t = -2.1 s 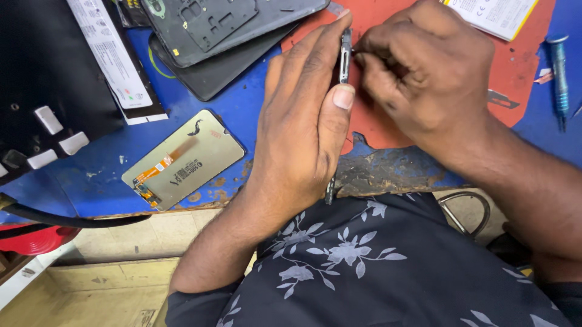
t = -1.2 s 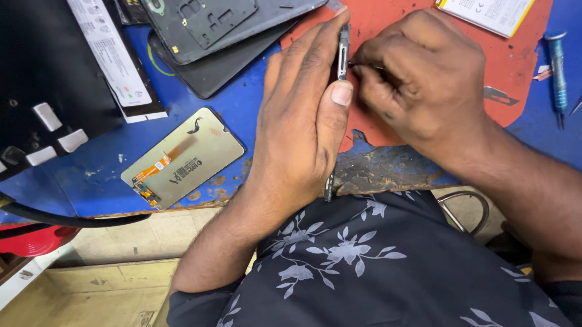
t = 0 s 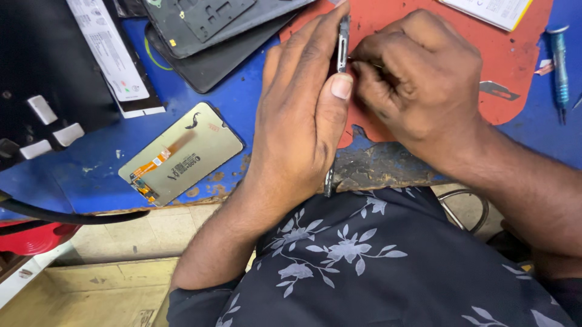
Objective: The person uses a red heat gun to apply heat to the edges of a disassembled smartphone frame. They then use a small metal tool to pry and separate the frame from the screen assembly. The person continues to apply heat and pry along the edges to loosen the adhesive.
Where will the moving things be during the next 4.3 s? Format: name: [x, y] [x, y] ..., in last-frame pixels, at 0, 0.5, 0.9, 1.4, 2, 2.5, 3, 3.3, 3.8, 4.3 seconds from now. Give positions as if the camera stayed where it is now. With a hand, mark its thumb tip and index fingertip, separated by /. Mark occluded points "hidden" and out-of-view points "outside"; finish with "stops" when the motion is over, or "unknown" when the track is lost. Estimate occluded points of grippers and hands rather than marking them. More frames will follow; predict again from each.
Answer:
black smartphone frame: [336, 105] [333, 108] [333, 109] [334, 105] [331, 102] [332, 105] [343, 70] [377, 20] [389, 41] [389, 37]
small flat metal blade: [352, 59] hidden hidden hidden hidden hidden [419, 57] [418, 28] hidden hidden
left hand: [341, 77]/[331, 22] [340, 79]/[329, 25] [338, 80]/[329, 26] [337, 77]/[326, 26] [335, 74]/[325, 24] [335, 78]/[321, 25] [339, 97]/[326, 24] [400, 8]/[382, 13] [411, 10]/outside [395, 18]/outside
right hand: [362, 70]/[370, 63] [352, 95]/[361, 79] [353, 101]/[363, 89] [355, 96]/[363, 88] [349, 115]/[355, 99] [348, 128]/[350, 117] [440, 64]/[438, 57] [446, 40]/[437, 34] [412, 36]/[416, 27] [401, 46]/[415, 35]

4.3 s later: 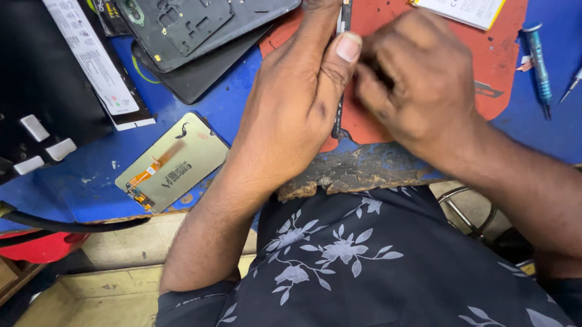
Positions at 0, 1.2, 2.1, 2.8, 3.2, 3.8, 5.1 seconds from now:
black smartphone frame: [342, 62] [340, 65] [334, 63] [333, 65] [333, 66] [333, 67] [321, 52]
small flat metal blade: hidden [358, 68] [341, 94] [339, 107] [340, 98] [339, 118] [338, 118]
left hand: [344, 45]/outside [340, 50]/outside [336, 48]/[336, 23] [334, 48]/[335, 29] [337, 42]/[336, 34] [339, 46]/[336, 41] [334, 51]/[316, 15]
right hand: [364, 66]/[374, 56] [361, 81]/[366, 69] [355, 98]/[355, 86] [352, 110]/[353, 98] [349, 104]/[352, 94] [350, 118]/[351, 108] [348, 123]/[350, 112]

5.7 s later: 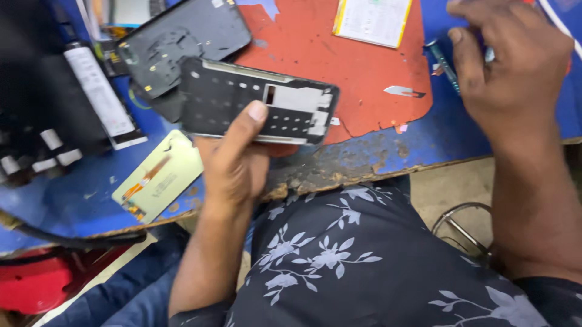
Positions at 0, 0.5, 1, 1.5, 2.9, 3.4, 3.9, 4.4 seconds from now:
black smartphone frame: [259, 102] [273, 125] [227, 128] [244, 126] [242, 127] [209, 134] [236, 146] [255, 153]
purple toothbrush: hidden hidden [321, 90] [263, 96] [288, 102] [396, 63] [367, 74] [367, 74]
left hand: [257, 113]/[247, 85] [274, 132]/[252, 87] [229, 135]/[200, 89] [251, 131]/[218, 85] [246, 129]/[208, 87] [204, 146]/[155, 86] [236, 194]/[190, 85] [256, 204]/[233, 100]
right hand: [472, 67]/[468, 51] [428, 44]/[423, 20] [368, 100]/[369, 93] [342, 106]/[346, 106] [342, 113]/[345, 106] [443, 80]/[448, 74] [393, 123]/[401, 104] [343, 145]/[350, 115]

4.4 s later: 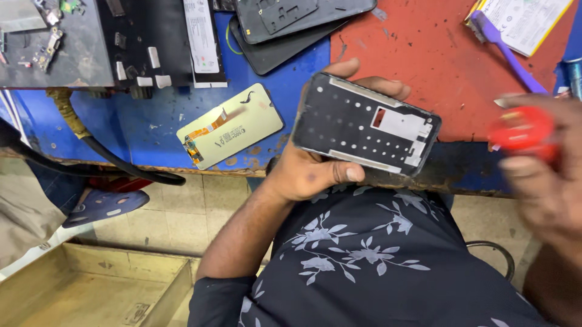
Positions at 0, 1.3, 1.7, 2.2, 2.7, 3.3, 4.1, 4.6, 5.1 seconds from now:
black smartphone frame: [366, 124] [362, 127] [362, 128] [362, 130] [365, 133] [351, 119] [342, 126] stops
red tool with thin metal tip: [527, 134] [451, 140] [446, 137] [441, 140] [434, 140] [495, 139] [476, 148] [478, 151] [472, 152]
left hand: [362, 177]/[350, 64] [361, 177]/[353, 89] [361, 178]/[357, 90] [363, 179]/[357, 100] [367, 185]/[362, 105] [343, 162]/[333, 63] [332, 171]/[320, 66] [336, 171]/[323, 65] [337, 174]/[324, 68]
right hand: [442, 140]/[467, 109] [425, 144]/[453, 112] [421, 147]/[449, 111] [418, 152]/[447, 115] [407, 153]/[443, 115] [466, 151]/[499, 116] [451, 150]/[478, 118] [450, 154]/[480, 123] [447, 158]/[472, 126]

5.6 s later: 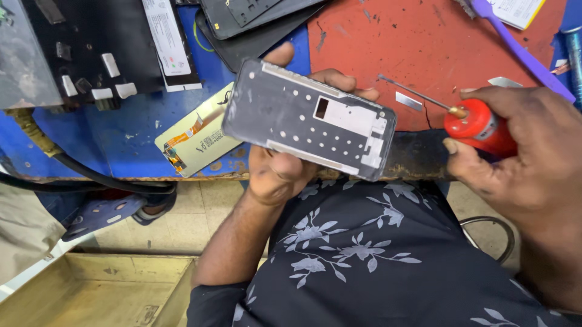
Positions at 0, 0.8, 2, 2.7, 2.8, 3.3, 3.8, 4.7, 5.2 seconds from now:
black smartphone frame: [309, 120] [301, 100] [298, 105] [325, 99] [345, 117] [345, 103] [367, 107] [375, 116] [374, 119]
small flat metal blade: [408, 102] [408, 102] [408, 102] [408, 102] [408, 102] [403, 98] [396, 65] [380, 67] [379, 75]
red tool with thin metal tip: [482, 128] [445, 151] [431, 166] [576, 38] [581, 29] hidden hidden hidden hidden
left hand: [288, 162]/[287, 43] [248, 86]/[335, 95] [236, 118]/[344, 108] [365, 165]/[318, 50] [377, 161]/[327, 51] [375, 154]/[324, 56] [375, 128]/[358, 43] [383, 124]/[368, 49] [378, 130]/[371, 52]
right hand: [442, 137]/[474, 102] [438, 154]/[441, 128] [413, 168]/[425, 141] [492, 106]/[506, 86] [500, 91]/[512, 74] [408, 107]/[419, 101] [409, 78]/[417, 71] [396, 74]/[398, 64] [393, 77]/[398, 64]

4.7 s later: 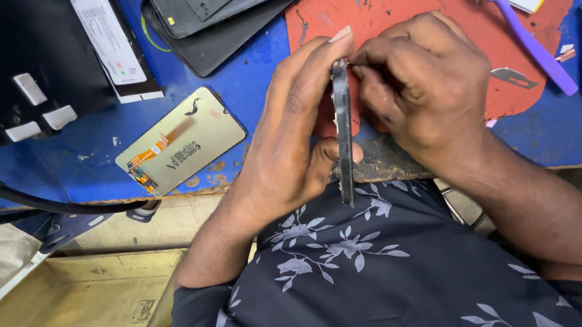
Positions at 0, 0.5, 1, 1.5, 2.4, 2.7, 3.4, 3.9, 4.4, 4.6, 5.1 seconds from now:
black smartphone frame: [343, 133] [343, 135] [339, 135] [339, 132] [336, 136] [334, 134] [333, 133] [329, 133] [333, 132] [334, 133] [330, 136]
small flat metal blade: [350, 64] [350, 72] [348, 74] [347, 71] [349, 80] [348, 89] [351, 84] [347, 96] [350, 89] [351, 90] [349, 109]
left hand: [354, 137]/[326, 58] [350, 141]/[330, 62] [359, 141]/[328, 61] [368, 141]/[329, 54] [363, 147]/[327, 57] [364, 147]/[327, 57] [368, 144]/[327, 55] [365, 140]/[326, 54] [360, 144]/[325, 57] [367, 144]/[330, 55] [371, 145]/[328, 56]
right hand: [369, 71]/[370, 61] [366, 74]/[370, 63] [366, 76]/[368, 64] [362, 81]/[365, 67] [359, 90]/[364, 78] [359, 94]/[365, 82] [358, 90]/[364, 78] [355, 97]/[363, 83] [356, 97]/[364, 85] [356, 98]/[364, 85] [355, 114]/[360, 94]

